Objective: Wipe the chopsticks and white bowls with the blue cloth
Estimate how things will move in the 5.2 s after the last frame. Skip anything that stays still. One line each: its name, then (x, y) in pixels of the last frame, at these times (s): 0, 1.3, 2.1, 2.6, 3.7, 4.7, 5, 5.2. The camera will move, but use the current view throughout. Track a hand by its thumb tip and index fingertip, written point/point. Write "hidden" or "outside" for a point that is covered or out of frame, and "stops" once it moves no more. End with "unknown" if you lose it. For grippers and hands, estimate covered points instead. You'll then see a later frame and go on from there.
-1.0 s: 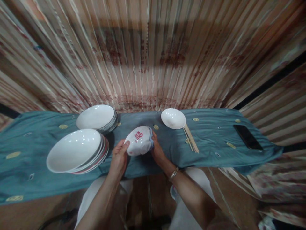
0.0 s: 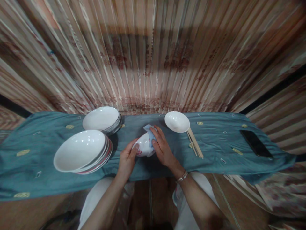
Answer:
light blue cloth: (151, 134) (157, 139) (147, 134) (144, 135) (146, 145) (139, 140) (149, 136) (152, 137)
white bowl with red markings: (144, 144) (144, 142) (142, 147) (140, 147) (136, 140) (138, 143) (142, 145) (143, 145)
left hand: (139, 145)/(140, 140) (138, 144)/(138, 146) (139, 147)/(139, 146) (139, 145)/(138, 143) (125, 140)/(131, 134) (130, 141)/(136, 140) (139, 144)/(140, 145) (138, 145)/(139, 145)
right hand: (154, 141)/(150, 128) (157, 135)/(152, 129) (150, 145)/(147, 131) (145, 148)/(142, 135) (142, 155)/(150, 140) (136, 154)/(133, 140) (150, 140)/(148, 128) (154, 136)/(150, 127)

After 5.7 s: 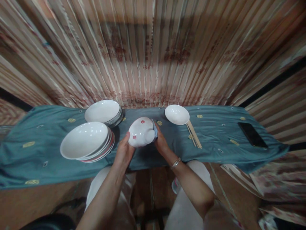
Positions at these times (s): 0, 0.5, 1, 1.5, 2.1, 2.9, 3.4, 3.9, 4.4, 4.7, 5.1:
light blue cloth: (155, 132) (148, 136) (138, 136) (145, 127) (152, 129) (148, 126) (146, 131) (147, 131) (145, 137) (147, 137) (147, 130)
white bowl with red markings: (142, 132) (136, 130) (136, 128) (141, 138) (137, 130) stops
left hand: (130, 130)/(134, 128) (124, 130)/(129, 123) (127, 129)/(132, 127) (137, 136)/(140, 134) (124, 131)/(131, 123) (127, 129)/(135, 122) (128, 128)/(136, 124) (127, 128)/(134, 123) (123, 127)/(131, 122) (126, 128)/(135, 123) (126, 127)/(133, 122)
right hand: (157, 127)/(152, 121) (146, 141)/(151, 130) (137, 154)/(131, 141) (147, 132)/(144, 121) (153, 129)/(154, 120) (145, 138)/(148, 127) (143, 145)/(143, 131) (143, 140)/(147, 127) (146, 148)/(141, 135) (149, 145)/(144, 131) (153, 138)/(149, 128)

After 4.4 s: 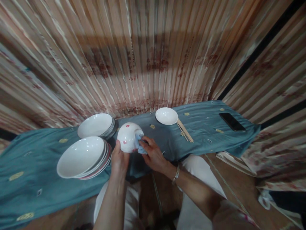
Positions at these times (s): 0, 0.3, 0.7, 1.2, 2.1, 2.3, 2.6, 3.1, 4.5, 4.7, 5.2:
light blue cloth: (141, 142) (142, 142) (142, 136) (141, 142) (141, 139) (140, 143) (141, 142) (143, 136) (148, 139) (143, 142) (134, 146)
right hand: (144, 153)/(137, 141) (146, 149)/(139, 137) (149, 142)/(143, 133) (146, 152)/(137, 141) (147, 148)/(141, 137) (146, 152)/(139, 140) (146, 151)/(138, 139) (148, 143)/(142, 133) (148, 140)/(145, 133) (140, 149)/(141, 136) (139, 158)/(132, 147)

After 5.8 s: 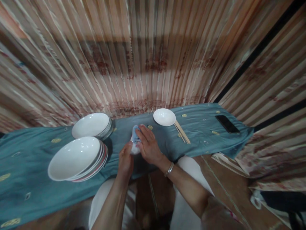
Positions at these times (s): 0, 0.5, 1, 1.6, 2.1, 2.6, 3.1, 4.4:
light blue cloth: (136, 134) (149, 131) (154, 133) (150, 147) (145, 149) (148, 146) (144, 144) (142, 135)
white bowl with red markings: (136, 141) (143, 141) (142, 140) (138, 138) (138, 136) (133, 138) (130, 139) (141, 145)
left hand: (133, 141)/(136, 140) (136, 141)/(139, 138) (130, 141)/(135, 138) (127, 140)/(132, 137) (128, 139)/(132, 137) (126, 141)/(129, 138) (126, 140)/(127, 136) (142, 148)/(142, 150)
right hand: (138, 143)/(135, 130) (151, 127)/(145, 124) (154, 127)/(150, 128) (148, 135)/(145, 136) (143, 140)/(140, 139) (144, 133)/(144, 138) (144, 136)/(140, 138) (143, 138)/(136, 131)

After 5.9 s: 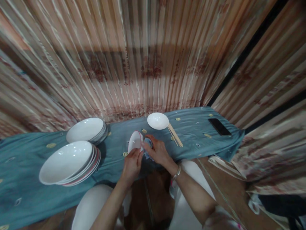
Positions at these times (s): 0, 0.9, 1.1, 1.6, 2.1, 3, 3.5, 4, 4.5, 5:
light blue cloth: (147, 146) (163, 135) (166, 133) (166, 133) (165, 134) (105, 168) (97, 173) (96, 176) (98, 175) (150, 148)
white bowl with red markings: (136, 144) (160, 122) stops
white bowl: (66, 162) (66, 162) (66, 162) (66, 162) (66, 162) (66, 162) (68, 164) (69, 162) (71, 159) (124, 148)
left hand: (144, 152)/(145, 155) (154, 130)/(149, 124) (154, 127)/(150, 122) (155, 128)/(150, 123) (155, 132)/(146, 126) (55, 176)/(37, 177) (63, 176)/(54, 168) unknown

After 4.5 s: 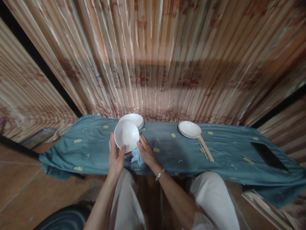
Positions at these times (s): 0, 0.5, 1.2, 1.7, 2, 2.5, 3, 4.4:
light blue cloth: (137, 156) (183, 148) (168, 142) (162, 144) (164, 135) (168, 142) (164, 139) (164, 141)
white bowl: (127, 136) (160, 141) (169, 141) stops
left hand: (126, 144)/(113, 132) (155, 145)/(149, 135) (162, 139)/(160, 135) (160, 136)/(161, 134) (161, 137)/(160, 135) stops
right hand: (137, 142)/(137, 135) (186, 140)/(185, 133) (169, 148)/(166, 144) (164, 146)/(160, 143) (166, 141)/(161, 133) (171, 146)/(168, 145) (165, 144)/(160, 139) (165, 145)/(161, 142)

